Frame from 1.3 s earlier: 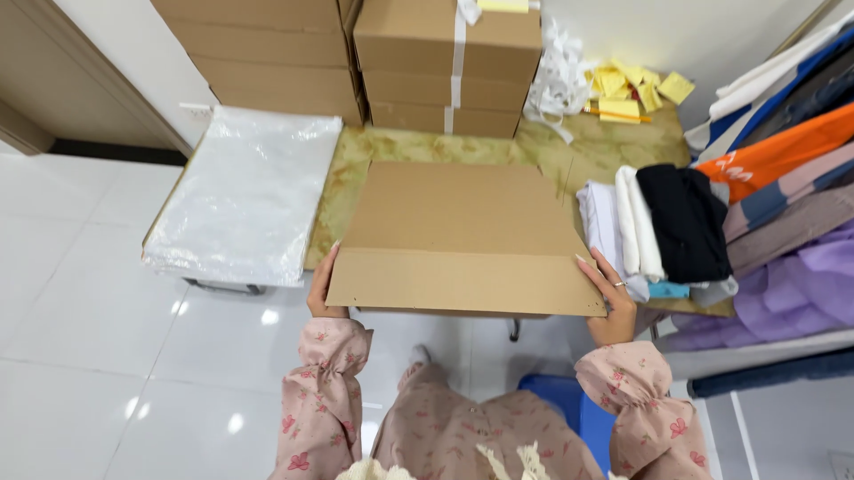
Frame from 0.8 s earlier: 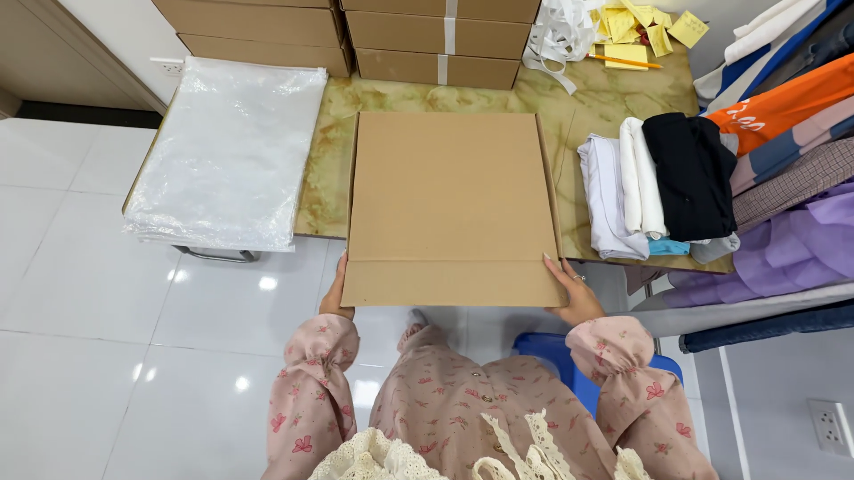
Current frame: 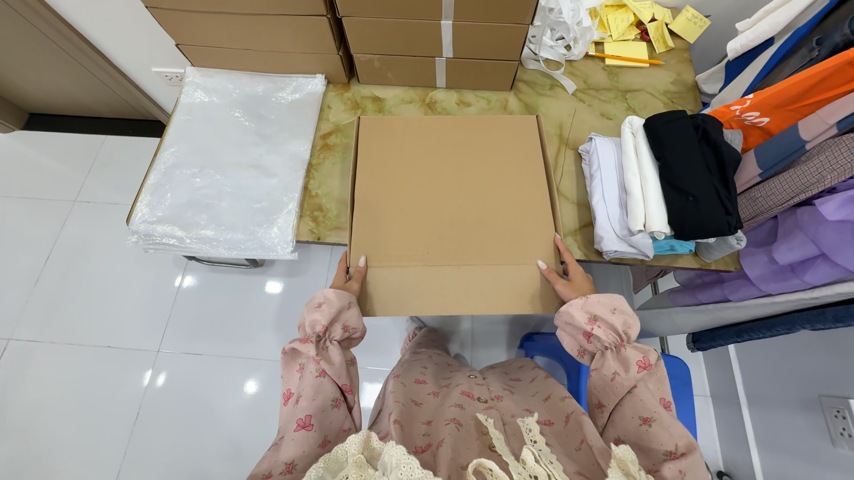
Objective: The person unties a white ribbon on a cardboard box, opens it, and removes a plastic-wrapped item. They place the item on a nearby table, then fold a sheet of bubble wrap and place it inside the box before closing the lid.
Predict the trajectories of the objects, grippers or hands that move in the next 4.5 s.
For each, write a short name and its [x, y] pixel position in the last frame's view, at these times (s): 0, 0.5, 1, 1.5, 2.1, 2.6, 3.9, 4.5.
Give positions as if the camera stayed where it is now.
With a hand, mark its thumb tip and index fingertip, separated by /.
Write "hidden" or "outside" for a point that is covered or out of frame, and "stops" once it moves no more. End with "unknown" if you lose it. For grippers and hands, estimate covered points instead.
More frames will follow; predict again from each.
plain brown cardboard box: [454, 211] [450, 207] [452, 202] [453, 189] [444, 171] [314, 7] outside outside
left hand: [370, 255]/[352, 249] [366, 251]/[349, 248] [365, 250]/[349, 248] [354, 229]/[355, 250] [335, 235]/[341, 247] [165, 166]/[204, 157] outside outside
right hand: [541, 264]/[557, 237] [537, 262]/[554, 234] [510, 278]/[554, 230] [510, 271]/[552, 238] [548, 231]/[560, 228] [494, 135]/[504, 105] outside outside

